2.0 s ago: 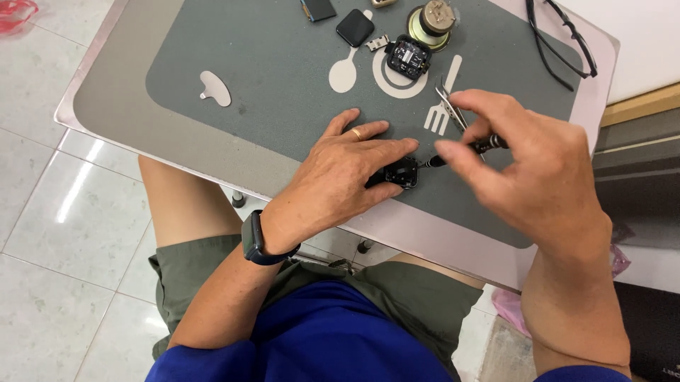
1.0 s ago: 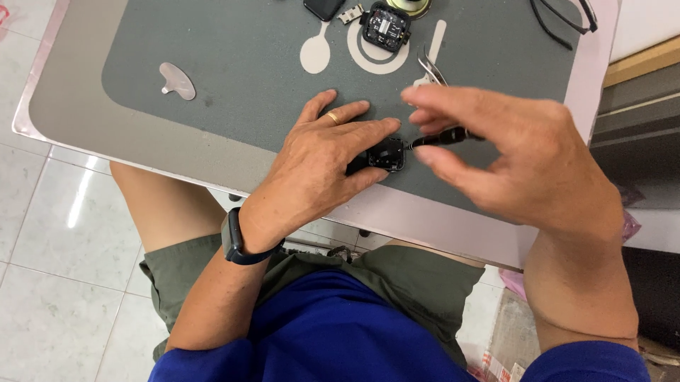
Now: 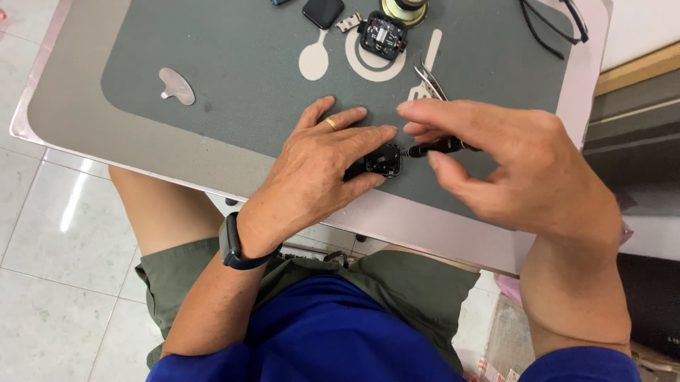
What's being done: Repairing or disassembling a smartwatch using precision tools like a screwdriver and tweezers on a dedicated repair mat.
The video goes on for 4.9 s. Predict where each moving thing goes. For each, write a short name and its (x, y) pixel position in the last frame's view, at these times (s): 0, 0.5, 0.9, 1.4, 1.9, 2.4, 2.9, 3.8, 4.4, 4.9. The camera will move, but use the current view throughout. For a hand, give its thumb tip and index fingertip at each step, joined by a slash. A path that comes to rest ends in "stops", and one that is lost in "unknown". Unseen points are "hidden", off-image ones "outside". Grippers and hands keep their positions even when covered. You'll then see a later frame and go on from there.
black precision screwdriver: (442, 145) (451, 135) (450, 134) (446, 138) (452, 130) (452, 135) (459, 129) (472, 118) (457, 113) (538, 36)
left hand: (380, 177)/(392, 133) (378, 178)/(391, 134) (379, 177)/(391, 133) (379, 176)/(391, 133) (378, 177)/(390, 133) (377, 176)/(392, 132) (378, 175)/(392, 133) (383, 179)/(392, 133) (371, 147)/(370, 125) (369, 142)/(371, 135)
right hand: (432, 150)/(409, 109) (423, 130)/(426, 87) (432, 128)/(424, 84) (436, 142)/(416, 89) (438, 131)/(426, 76) (445, 137)/(423, 78) (430, 131)/(432, 67) (457, 111)/(455, 46) (442, 105)/(461, 34) (544, 14)/outside

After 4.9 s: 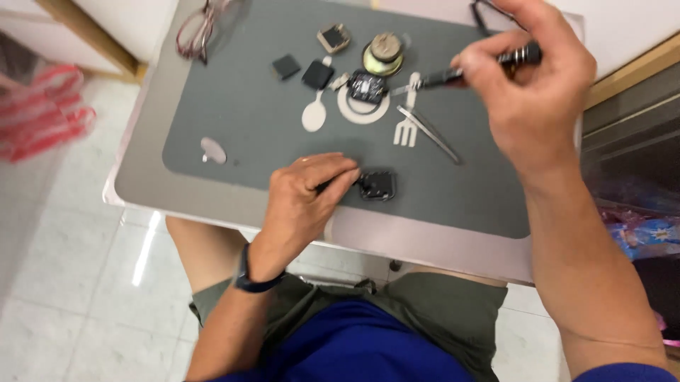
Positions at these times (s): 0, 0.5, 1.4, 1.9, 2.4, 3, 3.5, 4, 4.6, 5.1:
black precision screwdriver: (467, 71) (479, 42) (446, 96) (420, 163) (409, 163) (407, 164) (404, 166) (402, 168) (393, 177) (397, 174)
left hand: (357, 174)/(357, 168) (395, 38)/(400, 37) (367, 201)/(364, 142) (372, 201)/(364, 150) stops
right hand: (468, 55)/(487, 4) (494, 25)/outside (467, 70)/(488, 107) (393, 139)/(386, 132) (383, 142)/(373, 136) (378, 145)/(372, 139) (372, 155)/(376, 165) (377, 151)/(369, 146) (391, 159)/(356, 154) (388, 159)/(358, 145)

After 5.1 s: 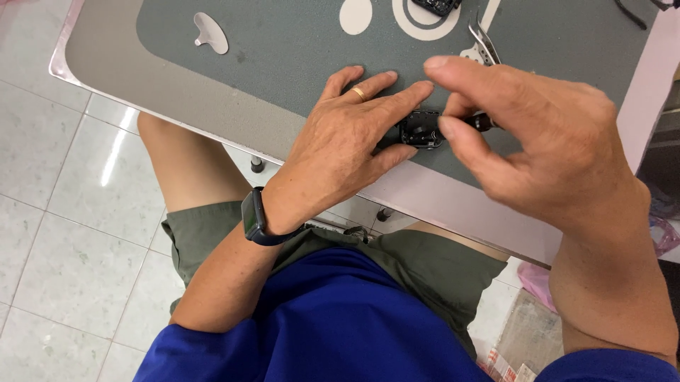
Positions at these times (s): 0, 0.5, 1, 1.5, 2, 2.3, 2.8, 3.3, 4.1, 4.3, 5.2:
black precision screwdriver: (474, 124) (484, 120) (476, 125) (478, 124) (474, 127) (468, 127) (481, 120) (469, 127) (479, 124) (475, 125) (464, 134)
left hand: (409, 150)/(425, 86) (408, 149)/(425, 90) (407, 150)/(424, 88) (408, 148)/(423, 88) (406, 150)/(427, 86) (408, 148)/(425, 90) (410, 151)/(426, 88) (408, 149)/(425, 90) (408, 150)/(424, 91) (408, 151)/(425, 92) (410, 148)/(419, 101)
right hand: (463, 100)/(439, 69) (452, 92)/(455, 59) (466, 98)/(442, 77) (466, 89)/(448, 71) (471, 103)/(441, 81) (466, 103)/(438, 91) (449, 97)/(455, 66) (473, 107)/(443, 79) (462, 96)/(448, 77) (450, 98)/(445, 81) (467, 112)/(429, 100)

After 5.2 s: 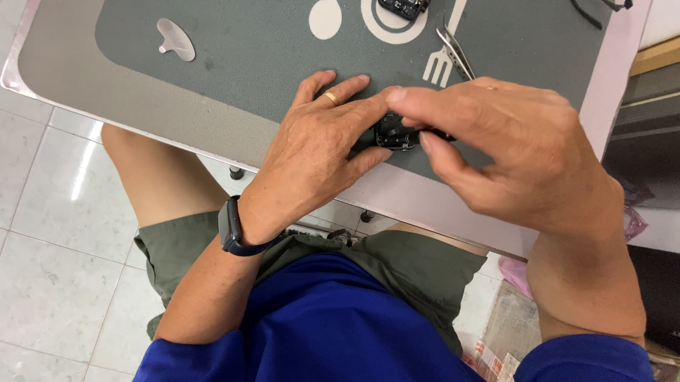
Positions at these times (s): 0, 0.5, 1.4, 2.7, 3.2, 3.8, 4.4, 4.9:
black precision screwdriver: (433, 136) (446, 122) (435, 129) (444, 128) (454, 121) (446, 124) (444, 131) (461, 118)
left hand: (384, 150)/(390, 103) (382, 152)/(396, 95) (384, 150)/(397, 93) (383, 151)/(394, 90) (383, 153)/(393, 93) (383, 154)/(394, 92) (384, 151)/(394, 96) (385, 150)/(397, 88)
right hand: (436, 114)/(397, 103) (424, 101)/(418, 77) (422, 115)/(405, 91) (448, 122)/(421, 77) (430, 104)/(427, 68) (426, 118)/(417, 76) (445, 119)/(409, 96) (438, 106)/(421, 77)

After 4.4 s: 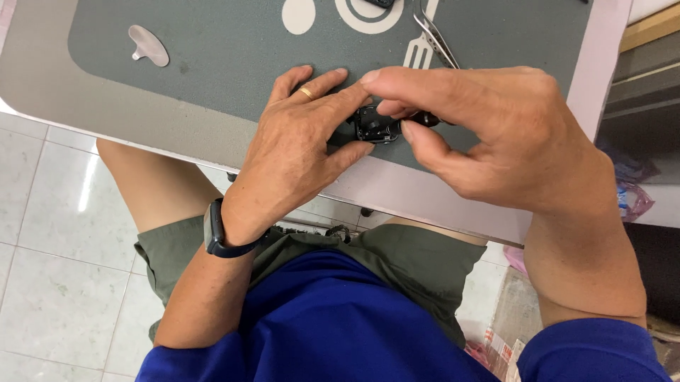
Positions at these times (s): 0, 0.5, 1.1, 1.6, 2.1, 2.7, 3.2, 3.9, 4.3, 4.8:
black precision screwdriver: (416, 121) (433, 107) (426, 112) (427, 114) (436, 103) (429, 111) (423, 112) (432, 103) (425, 110) (417, 119)
right hand: (418, 109)/(375, 88) (411, 96)/(387, 67) (394, 109)/(385, 72) (422, 107)/(382, 78) (401, 96)/(392, 66) (406, 98)/(381, 74) (397, 101)/(383, 62) (394, 99)/(392, 52) (413, 111)/(382, 61) (419, 116)/(372, 82)

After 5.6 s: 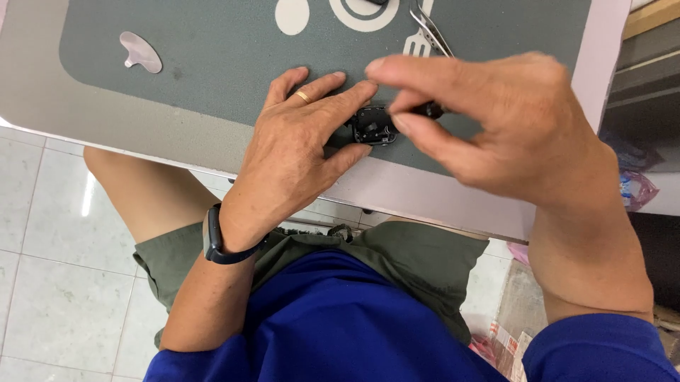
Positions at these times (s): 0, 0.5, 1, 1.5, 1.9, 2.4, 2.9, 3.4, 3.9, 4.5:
black precision screwdriver: (425, 110) (432, 103) (415, 117) (429, 111) (426, 112) (434, 106) (410, 126) (432, 107) (422, 114) (430, 110)
left hand: (365, 148)/(368, 85) (365, 146)/(369, 86) (361, 144)/(371, 90) (366, 147)/(368, 88) (366, 146)/(367, 88) (365, 148)/(370, 89) (361, 147)/(366, 101) (365, 148)/(369, 91) stops
right hand: (403, 99)/(380, 71) (403, 91)/(389, 56) (418, 112)/(373, 76) (395, 93)/(387, 73) (379, 93)/(384, 68) (398, 81)/(389, 60) (411, 116)/(364, 102) (396, 91)/(391, 67) (411, 103)/(375, 75) (393, 98)/(387, 71)

